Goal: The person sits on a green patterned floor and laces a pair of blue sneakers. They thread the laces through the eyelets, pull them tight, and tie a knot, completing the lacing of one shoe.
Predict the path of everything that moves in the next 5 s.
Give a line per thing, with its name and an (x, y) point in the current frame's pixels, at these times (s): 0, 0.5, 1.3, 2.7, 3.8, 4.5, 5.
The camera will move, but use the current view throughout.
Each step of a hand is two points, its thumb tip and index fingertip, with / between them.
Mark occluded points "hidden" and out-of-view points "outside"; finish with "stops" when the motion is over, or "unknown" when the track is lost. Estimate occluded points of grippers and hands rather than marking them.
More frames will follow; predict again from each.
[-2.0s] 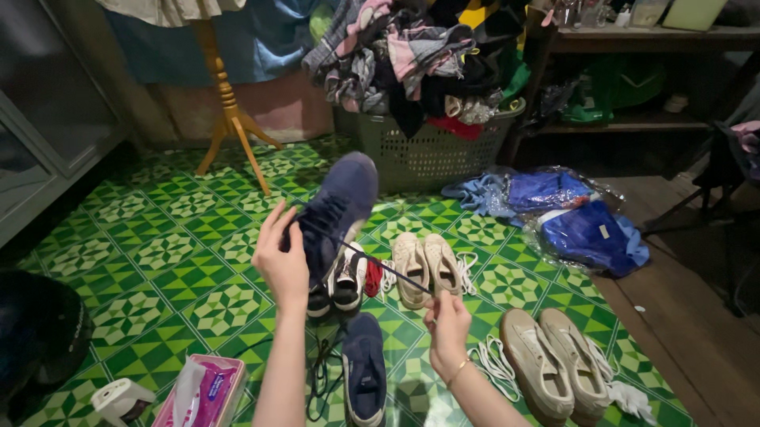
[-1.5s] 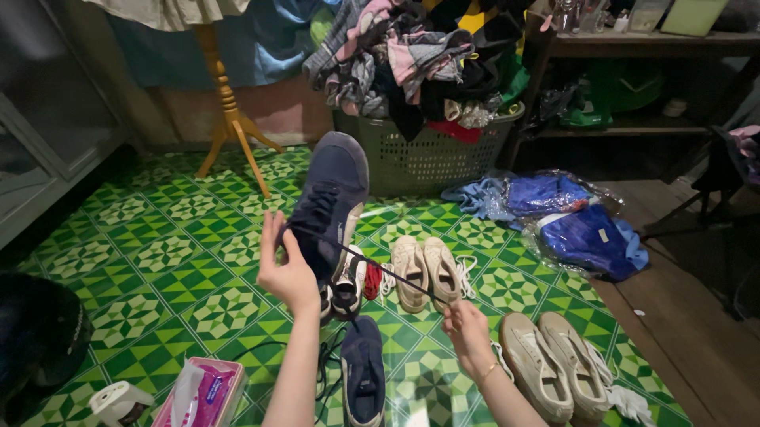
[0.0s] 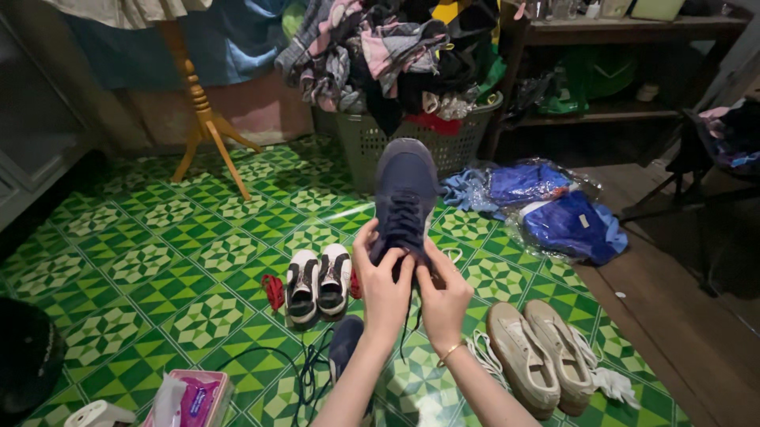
navy blue sneaker: (404, 208) (417, 213) (378, 220) (384, 229) (344, 248) (370, 246) (392, 253)
navy shoelace: (405, 225) (421, 228) (385, 235) (389, 238) (363, 243) (384, 244) (396, 257)
left hand: (414, 254)/(408, 251) (416, 259)/(408, 259) (368, 257)/(354, 246) (374, 262)/(360, 258) (334, 273)/(354, 258) (345, 278)/(367, 263) (380, 267)/(379, 259)
right hand: (423, 262)/(430, 239) (438, 261)/(447, 241) (402, 270)/(406, 247) (387, 270)/(395, 259) (459, 252)/(446, 234) (492, 231)/(492, 222) (433, 237)/(435, 230)

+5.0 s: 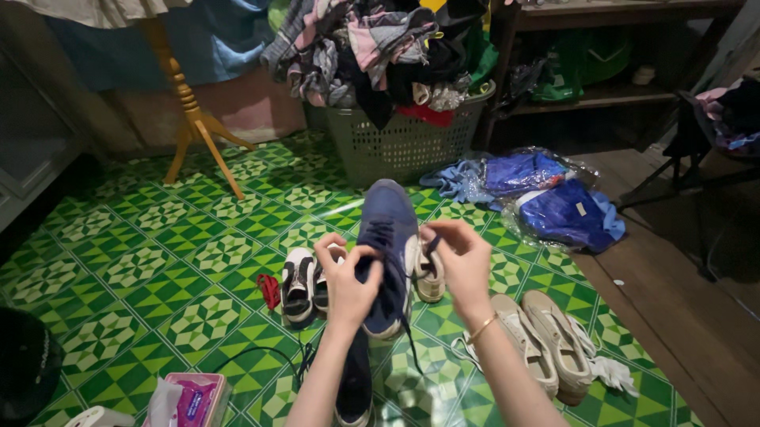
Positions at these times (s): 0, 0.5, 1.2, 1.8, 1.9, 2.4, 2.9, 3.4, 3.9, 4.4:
navy blue sneaker: (386, 251) (364, 229) (350, 224) (353, 228) (349, 225) (353, 251) (382, 263) (357, 230) (350, 218) (353, 214)
navy shoelace: (389, 255) (363, 236) (354, 236) (358, 241) (358, 238) (360, 256) (320, 298) (351, 248) (346, 233) (348, 228)
left hand: (374, 266)/(372, 257) (342, 265)/(333, 262) (341, 266)/(336, 264) (348, 270)/(343, 264) (351, 271)/(345, 263) (342, 268)/(336, 256) (355, 263)/(351, 249) (347, 269)/(344, 272) (344, 253)/(323, 261) (345, 255)/(321, 260)
right hand: (426, 233)/(428, 227) (464, 296)/(463, 288) (376, 279)/(385, 251) (371, 280)/(382, 278) (373, 282)/(384, 270) (373, 267)/(377, 255) (312, 262)/(309, 255) (362, 283)/(369, 267) (381, 258)/(383, 248) (384, 258)/(387, 249)

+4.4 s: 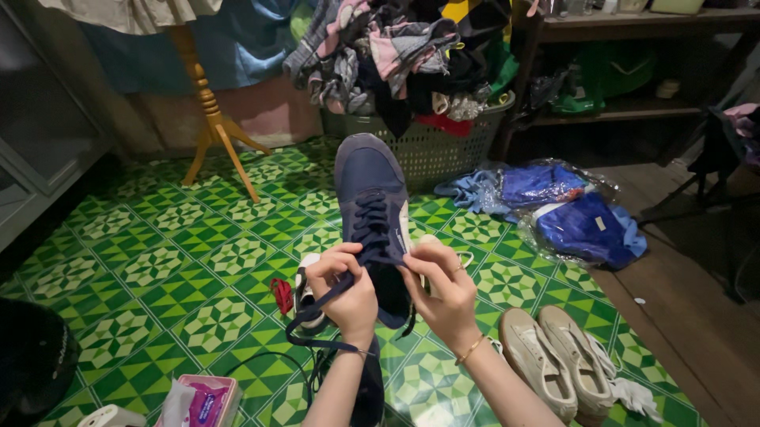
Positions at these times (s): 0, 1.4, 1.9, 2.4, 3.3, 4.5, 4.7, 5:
navy blue sneaker: (374, 221) (344, 244) (366, 250) (383, 257) (401, 267) (397, 260) (391, 256) (379, 257)
navy shoelace: (369, 235) (358, 256) (380, 261) (386, 261) (397, 263) (383, 257) (379, 252) (383, 260)
left hand: (364, 261)/(340, 265) (345, 271)/(349, 270) (365, 280)/(374, 271) (381, 287)/(390, 275) (383, 293)/(395, 278) (373, 283)/(383, 275) (368, 281)/(377, 268) (370, 281)/(381, 263)
right hand: (404, 266)/(408, 257) (470, 239)/(477, 231) (486, 252)/(479, 245) (429, 286)/(429, 286) (421, 272)/(426, 274) (439, 263)/(434, 255) (425, 279)/(426, 269) (405, 292)/(405, 277)

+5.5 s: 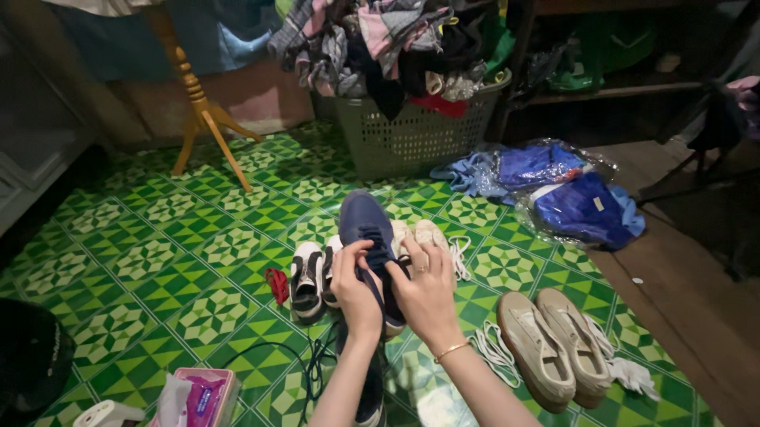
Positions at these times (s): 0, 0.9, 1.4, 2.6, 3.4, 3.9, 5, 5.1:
navy blue sneaker: (369, 249) (360, 233) (332, 231) (395, 247) (401, 238) (386, 235) (372, 237) (369, 239)
navy shoelace: (375, 250) (348, 250) (328, 254) (386, 251) (396, 244) (387, 241) (378, 247) (376, 247)
left hand: (360, 262)/(364, 244) (338, 257)/(330, 234) (311, 250)/(303, 231) (362, 257)/(363, 229) (375, 256)/(382, 234) (367, 255)/(372, 238) (361, 254)/(365, 234) (357, 255)/(360, 233)
right hand: (395, 281)/(389, 262) (380, 310)/(367, 296) (322, 369)/(308, 363) (404, 272)/(415, 275) (418, 263)/(421, 252) (419, 264)/(417, 244) (403, 266)/(416, 259) (396, 282)/(402, 270)

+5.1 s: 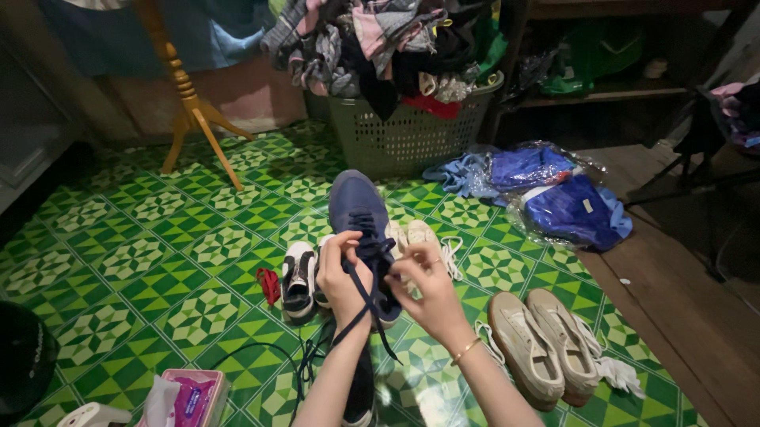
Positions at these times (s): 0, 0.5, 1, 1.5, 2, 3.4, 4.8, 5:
navy blue sneaker: (363, 240) (381, 237) (378, 242) (399, 255) (371, 239) (410, 241) (450, 215) (448, 216)
navy shoelace: (370, 248) (385, 244) (380, 245) (397, 252) (373, 244) (405, 235) (434, 225) (442, 220)
left hand: (351, 256)/(355, 234) (377, 262)/(386, 241) (359, 254)/(363, 232) (378, 257)/(388, 236) (360, 259)/(363, 235) (415, 262)/(405, 260) (379, 250)/(393, 247) (410, 253)/(388, 240)
right hand: (390, 283)/(396, 271) (409, 282)/(402, 267) (411, 263)/(407, 247) (408, 274)/(416, 272) (392, 276)/(399, 259) (430, 261)/(440, 241) (476, 245)/(494, 233) (473, 246)/(492, 235)

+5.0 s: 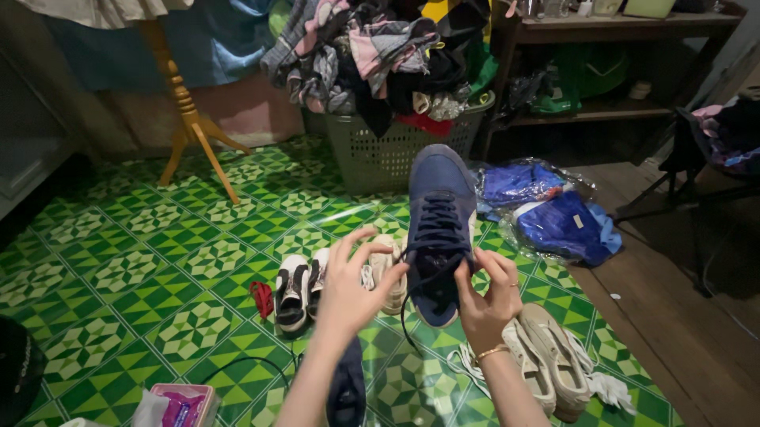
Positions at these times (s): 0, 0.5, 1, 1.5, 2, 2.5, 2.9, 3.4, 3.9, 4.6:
navy blue sneaker: (439, 231) (422, 232) (446, 309) (451, 320) (436, 303) (438, 311) (424, 301) (412, 301) (406, 302) (408, 292)
navy shoelace: (433, 235) (425, 238) (390, 268) (444, 283) (463, 272) (433, 286) (414, 287) (409, 285) (410, 269) (417, 238)
left hand: (402, 266)/(381, 254) (388, 271)/(375, 259) (402, 299)/(410, 292) (411, 313)/(412, 306) (397, 295)/(396, 286) (397, 289)/(395, 280) (386, 280)/(388, 266) (385, 279)/(385, 267) stops
right hand: (463, 260)/(481, 250) (424, 284)/(444, 270) (404, 266)/(405, 260) (441, 232)/(435, 230) (460, 210)/(455, 200) (434, 253)/(425, 244) (415, 275)/(413, 268) (414, 269)/(411, 265) (416, 272)/(408, 265) (412, 285)/(390, 279)

